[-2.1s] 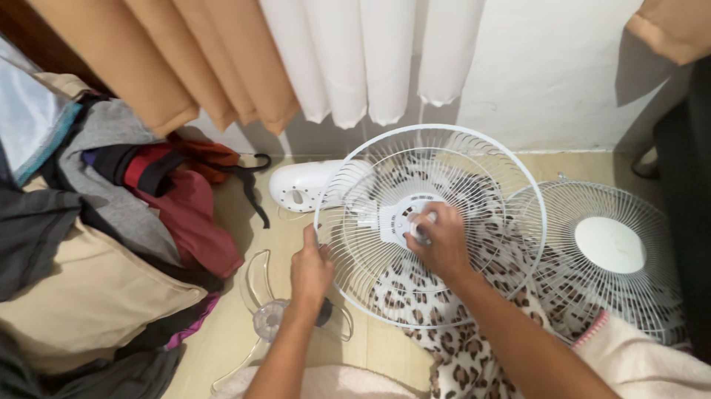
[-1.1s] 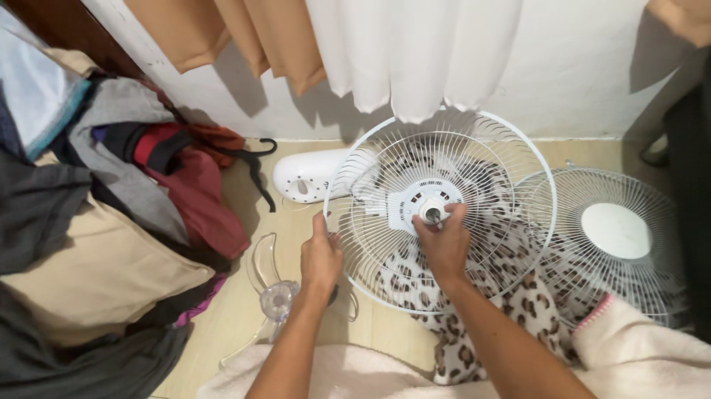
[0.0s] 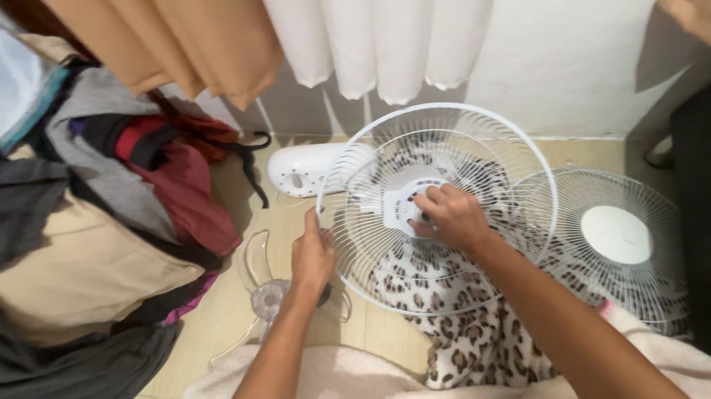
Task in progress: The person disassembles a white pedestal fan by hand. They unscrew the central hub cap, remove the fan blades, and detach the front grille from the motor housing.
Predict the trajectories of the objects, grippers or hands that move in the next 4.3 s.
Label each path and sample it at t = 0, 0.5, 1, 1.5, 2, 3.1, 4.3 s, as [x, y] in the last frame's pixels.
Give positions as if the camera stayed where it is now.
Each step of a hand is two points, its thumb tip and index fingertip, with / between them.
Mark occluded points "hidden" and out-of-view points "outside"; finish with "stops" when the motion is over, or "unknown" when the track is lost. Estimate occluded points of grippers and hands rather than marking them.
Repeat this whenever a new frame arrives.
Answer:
left hand: [327, 233]/[318, 206] [325, 231]/[311, 200] [421, 223]/[431, 196] [434, 217]/[427, 202] [403, 228]/[394, 218] [399, 226]/[417, 197] [394, 238]/[409, 203]
right hand: [411, 216]/[423, 203] [423, 221]/[433, 197] [531, 233]/[576, 202] [522, 215]/[514, 203] [521, 217]/[515, 205] [436, 229]/[435, 216] [440, 221]/[433, 221]

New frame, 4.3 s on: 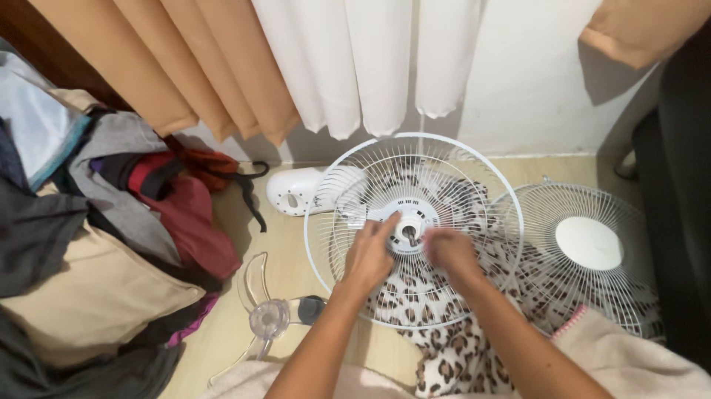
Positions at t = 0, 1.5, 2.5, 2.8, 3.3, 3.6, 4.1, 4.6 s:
right hand: [425, 236]/[419, 236] [418, 244]/[413, 236] [423, 243]/[414, 228] [420, 244]/[415, 235] [416, 241]/[408, 237] [433, 232]/[432, 218] [424, 245]/[418, 222] [427, 243]/[421, 223]

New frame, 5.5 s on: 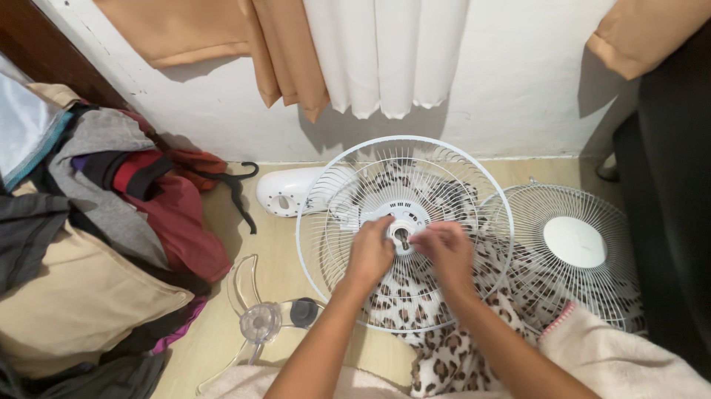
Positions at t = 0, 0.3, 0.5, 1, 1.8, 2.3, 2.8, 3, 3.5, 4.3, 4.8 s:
white wire rear fan grille: [404, 233] [404, 233] [404, 227] [404, 222] [418, 252] [419, 255] [405, 251] [408, 242] [408, 251] [397, 262] [399, 267]
white fan body with motor housing: [333, 202] [333, 202] [333, 202] [333, 202] [341, 231] [332, 239] [328, 235] [331, 230] [333, 236] [324, 226] [324, 226]
white plastic locking nut: [401, 234] [399, 230] [399, 227] [403, 221] [418, 243] [418, 247] [406, 251] [411, 243] [411, 256] [393, 260] [393, 264]
left hand: [386, 240]/[392, 216] [395, 249]/[407, 220] [404, 247]/[399, 223] [400, 247]/[401, 218] [421, 265]/[424, 228] [418, 273]/[423, 240] [424, 259]/[401, 238] [406, 263]/[415, 227] [397, 271]/[420, 240] [382, 273]/[379, 258] [292, 261]/[276, 236]
right hand: [427, 241]/[432, 236] [495, 250]/[523, 226] [499, 251]/[512, 224] [495, 252]/[522, 221] [539, 255]/[543, 223] [534, 256]/[548, 213] [514, 273]/[533, 249] [516, 271]/[534, 248] [505, 289]/[510, 269] [452, 291]/[446, 268] [390, 283]/[400, 251]

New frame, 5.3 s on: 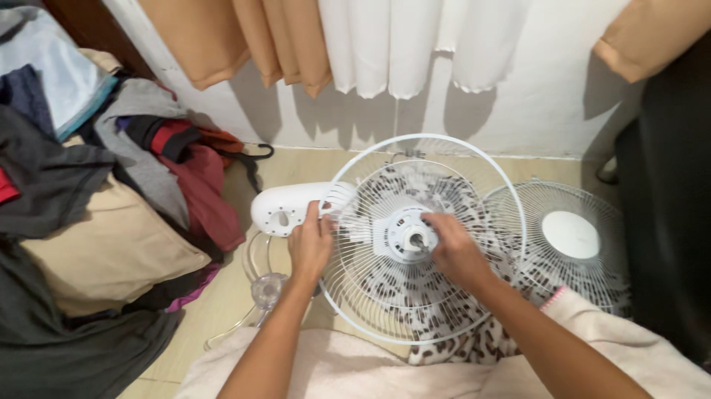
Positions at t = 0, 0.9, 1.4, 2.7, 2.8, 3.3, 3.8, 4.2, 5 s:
white wire rear fan grille: [420, 237] [437, 249] [439, 245] [436, 251] [437, 254] [437, 254] [437, 253] [437, 253] [431, 249]
white fan body with motor housing: [339, 218] [351, 227] [354, 224] [355, 226] [355, 229] [358, 229] [359, 228] [360, 227] [351, 230]
white plastic locking nut: [416, 239] [431, 238] [435, 237] [434, 241] [435, 244] [436, 245] [435, 238] [438, 243] [435, 248]
left hand: [327, 219]/[324, 205] [346, 180]/[349, 164] [348, 174]/[346, 187] [418, 258]/[440, 225] [424, 260]/[442, 227] [435, 259]/[435, 228] [446, 252]/[428, 231] [430, 260]/[445, 223] [434, 279]/[444, 233]
right hand: [438, 245]/[426, 217] [425, 235]/[431, 227] [443, 256]/[440, 211] [422, 279]/[442, 222] [421, 279]/[446, 220] [423, 281]/[450, 218] [422, 277]/[448, 217] [422, 279]/[450, 215] [423, 275]/[441, 220]

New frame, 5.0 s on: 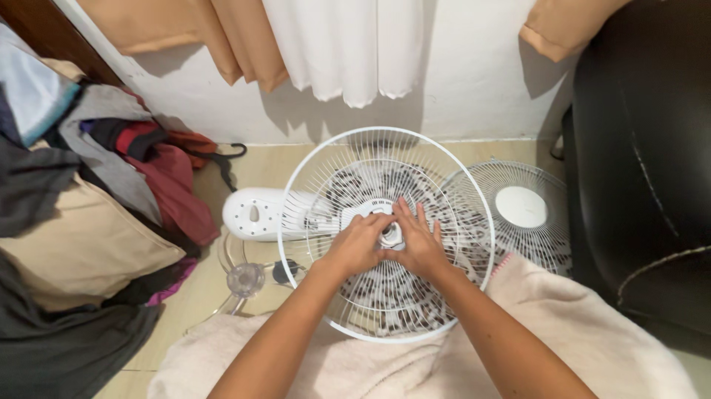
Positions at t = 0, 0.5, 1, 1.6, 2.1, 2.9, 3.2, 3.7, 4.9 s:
white wire rear fan grille: [388, 233] [385, 238] [400, 232] [402, 234] [392, 228] [372, 232] [417, 169] [276, 167] [275, 162]
white plastic locking nut: [388, 231] [393, 230] [242, 248] [263, 256] hidden hidden hidden hidden hidden
left hand: [387, 259]/[394, 216] [390, 245]/[401, 214] [253, 253]/[242, 239] [258, 241]/[255, 239] [309, 249]/[310, 237] [283, 262]/[277, 248] [278, 212]/[274, 192] [228, 199]/[247, 205] [362, 193]/[370, 190]
right hand: [381, 257]/[396, 205] [389, 252]/[400, 206] [377, 254]/[403, 204] [379, 254]/[400, 206] [452, 229]/[447, 207] [406, 283]/[409, 266] [376, 241]/[382, 224] [369, 224]/[371, 209] [362, 233]/[369, 205]

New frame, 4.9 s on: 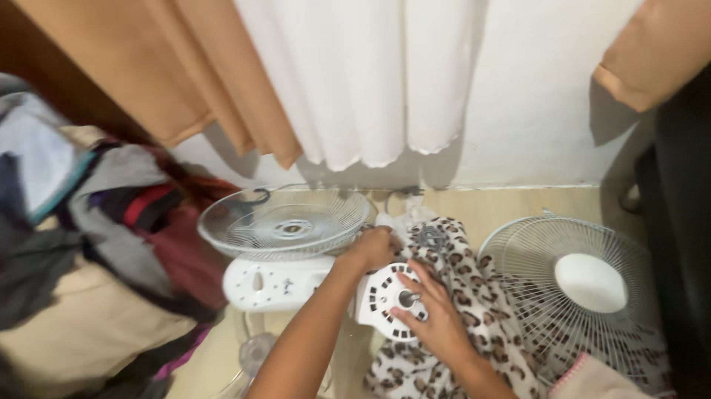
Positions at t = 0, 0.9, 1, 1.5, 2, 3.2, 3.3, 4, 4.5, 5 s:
white cleaning wipe: [384, 225] [396, 270] [388, 274] [392, 285] [409, 253] hidden hidden hidden hidden hidden
left hand: [391, 251]/[400, 245] [382, 274]/[379, 262] [391, 305]/[390, 292] [376, 331]/[386, 310] [395, 266]/[400, 265] [377, 297]/[364, 253] [377, 298]/[365, 253] [377, 297]/[369, 253] stops
right hand: [392, 313]/[400, 275] [406, 303]/[417, 284] [405, 307]/[417, 284] [406, 310]/[416, 262] [406, 315]/[432, 254] [421, 287]/[412, 276] [427, 292]/[417, 278] [424, 276]/[420, 266] [425, 277]/[432, 276] [433, 290]/[438, 285]

